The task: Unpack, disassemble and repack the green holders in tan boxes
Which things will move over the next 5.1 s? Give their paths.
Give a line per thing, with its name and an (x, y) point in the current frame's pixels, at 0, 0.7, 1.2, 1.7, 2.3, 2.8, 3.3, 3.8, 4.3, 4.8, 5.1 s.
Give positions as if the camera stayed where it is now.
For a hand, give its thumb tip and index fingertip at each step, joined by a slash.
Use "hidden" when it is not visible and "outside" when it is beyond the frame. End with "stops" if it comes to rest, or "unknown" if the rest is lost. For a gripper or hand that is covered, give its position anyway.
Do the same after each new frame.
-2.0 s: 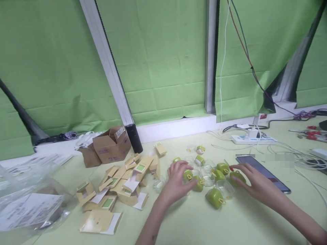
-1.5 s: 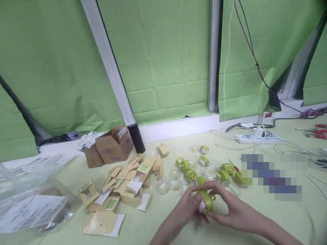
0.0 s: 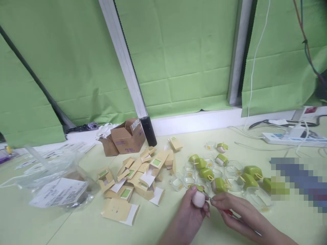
red-handled metal pry tool: (228, 212) (221, 209) hidden hidden hidden hidden hidden hidden hidden (217, 206) (219, 181)
green holder shell: (198, 190) (199, 192) (174, 177) (185, 176) (193, 176) (188, 180) (190, 181) (191, 185) (207, 172) (210, 205) (213, 214)
white rounded insert: (198, 199) (201, 203) hidden hidden hidden hidden hidden hidden hidden (181, 188) hidden
left hand: (195, 185)/(201, 191) (202, 201)/(204, 202) (179, 181)/(173, 171) (192, 185)/(182, 166) (188, 186)/(185, 172) (189, 180)/(185, 176) (193, 181)/(197, 179) (195, 184)/(196, 183) (182, 188)/(181, 184) (186, 196)/(182, 178) (194, 186)/(194, 178)
right hand: (222, 213)/(211, 209) (222, 219)/(206, 209) (226, 202)/(210, 198) (185, 179)/(184, 167) (194, 182)/(193, 171) (197, 177)/(192, 172) (199, 181)/(196, 180) (198, 184)/(196, 185) (202, 173)/(200, 165) (216, 210)/(203, 203) (217, 181)/(214, 181)

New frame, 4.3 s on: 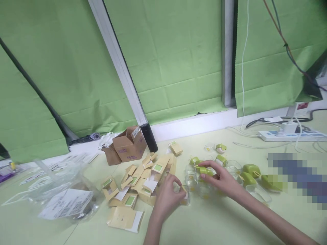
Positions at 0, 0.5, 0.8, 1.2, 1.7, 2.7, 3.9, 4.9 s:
red-handled metal pry tool: hidden (215, 204) (218, 180) (213, 174) (230, 171) hidden (222, 201) hidden
green holder shell: (206, 173) (211, 205) (213, 214) stops
green holder shell: (206, 175) (206, 175) (206, 175) (206, 173) (193, 176) (193, 176) (195, 177) (190, 171)
left hand: (183, 191)/(183, 186) (188, 198)/(184, 181) (195, 188)/(194, 180) (206, 187)/(202, 171) (187, 170)/(194, 172) (196, 179)/(200, 177) (195, 178)/(197, 181) (198, 181)/(185, 162)
right hand: (201, 175)/(199, 167) (216, 209)/(205, 204) (217, 182)/(215, 182) (212, 174)/(213, 177) (225, 156)/(214, 170) (214, 197)/(198, 188) (211, 193)/(202, 191) (189, 173)/(190, 168)

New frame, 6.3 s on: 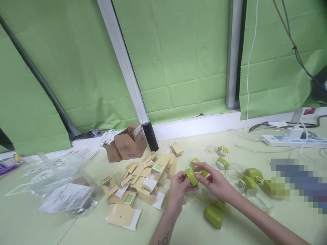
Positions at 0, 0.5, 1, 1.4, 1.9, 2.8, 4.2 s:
red-handled metal pry tool: hidden (218, 178) (221, 203) (222, 198) (223, 189) (215, 196) hidden
green holder shell: (192, 177) (214, 174) (211, 181) stops
green holder shell: (220, 203) (220, 203) (220, 201) (210, 180) (194, 178) (194, 178) (205, 169)
white rounded insert: (214, 196) (214, 196) (214, 198) (203, 179) (195, 186) (196, 188) (207, 192)
left hand: (193, 175)/(194, 177) (188, 179)/(190, 179) (189, 180)/(190, 176) (205, 182)/(206, 174) (194, 178)/(196, 177) (197, 183)/(198, 181) (206, 183)/(203, 174)
right hand: (195, 174)/(192, 170) (215, 177)/(210, 169) (224, 207)/(221, 202) (211, 180)/(205, 172) (213, 191)/(213, 195) (211, 198)/(198, 194) (212, 167)/(211, 171)

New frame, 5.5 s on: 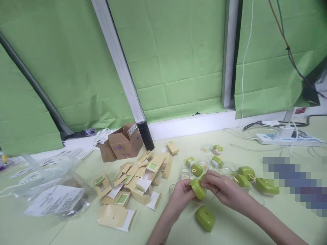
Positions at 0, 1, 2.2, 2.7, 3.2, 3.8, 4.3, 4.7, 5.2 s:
red-handled metal pry tool: hidden (231, 202) (219, 175) (211, 196) (218, 206) (220, 209) hidden hidden hidden
green holder shell: (198, 189) (220, 200) (215, 197) stops
green holder shell: (197, 169) (197, 169) (186, 174) (183, 176) (189, 179) (192, 182) (194, 173) (194, 156) (181, 165)
white rounded insert: hidden hidden (186, 180) (186, 183) (192, 190) (195, 193) (194, 182) hidden hidden
left hand: (202, 188)/(201, 189) (197, 194)/(198, 189) (180, 171)/(185, 173) (184, 175)/(186, 180) (192, 181)/(193, 184) (197, 199)/(196, 186) (201, 187)/(189, 161) (192, 170)/(187, 162) (183, 165)/(183, 162)
right hand: (204, 183)/(203, 192) (227, 206)/(221, 195) (218, 158)/(204, 171) (202, 194)/(200, 197) (204, 192)/(195, 187) (208, 193)/(199, 191) (199, 172)/(196, 173) (192, 157)/(197, 160) (186, 164)/(184, 159)

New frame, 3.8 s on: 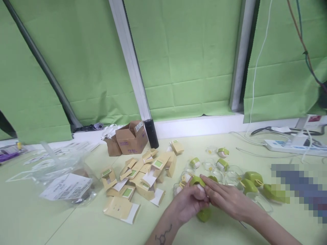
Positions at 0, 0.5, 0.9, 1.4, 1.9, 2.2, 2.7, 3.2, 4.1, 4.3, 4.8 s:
red-handled metal pry tool: (226, 210) hidden hidden hidden (210, 167) (211, 169) hidden hidden (234, 166) (230, 188) hidden
green holder shell: (198, 181) (200, 173) (200, 156) (187, 163) (192, 169) (194, 173) (210, 157) (204, 172) stops
green holder shell: (195, 163) (195, 163) (195, 163) (195, 163) (195, 163) (195, 163) (195, 163) (197, 166) (202, 172) (203, 174) (205, 181)
white rounded insert: (200, 193) (199, 182) hidden hidden hidden hidden (191, 169) stops
white rounded insert: hidden hidden hidden hidden hidden hidden hidden hidden (200, 178) (201, 181) (209, 189)
left hand: (203, 198)/(202, 185) (208, 187)/(195, 160) (198, 170)/(193, 161) (189, 164)/(190, 161) (198, 172)/(198, 171) (197, 171)/(200, 170) (192, 162)/(192, 163) (189, 163)/(187, 165) (197, 169)/(201, 174) (198, 170)/(205, 173) (209, 180)/(209, 181)
right hand: (214, 194)/(204, 190) (206, 173)/(202, 173) (198, 156)/(204, 160) (193, 163)/(190, 158) (197, 166)/(197, 170) (200, 170)/(199, 177) (206, 161)/(206, 154) (194, 157)/(194, 154) (231, 159)/(214, 163) (222, 187)/(212, 184) (224, 198)/(213, 188)

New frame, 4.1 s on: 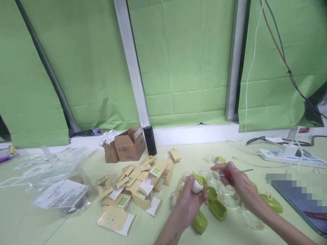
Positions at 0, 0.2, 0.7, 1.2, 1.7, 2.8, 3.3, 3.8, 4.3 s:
red-handled metal pry tool: (228, 174) (225, 196) hidden hidden hidden hidden hidden hidden hidden
green holder shell: (199, 180) (200, 182) (202, 189) (204, 190) (207, 192) (259, 187) (216, 190) (218, 200) (259, 203)
white rounded insert: (197, 186) (198, 189) (205, 197) (206, 201) (208, 200) (249, 222) (241, 227) stops
left hand: (193, 177)/(198, 182) (195, 178)/(201, 181) (206, 188)/(205, 189) (208, 196)/(204, 189) (219, 208)/(206, 185) (259, 237)/(253, 216) (221, 190)/(219, 187) (223, 198)/(224, 201) (236, 220)/(239, 217)
right hand: (225, 167)/(210, 172) (217, 195)/(208, 192) (220, 207)/(209, 196) (222, 208)/(210, 204) (233, 188)/(221, 182) (259, 178)/(262, 194) (224, 186)/(216, 183) (225, 197)/(228, 205) (255, 211)/(247, 194)

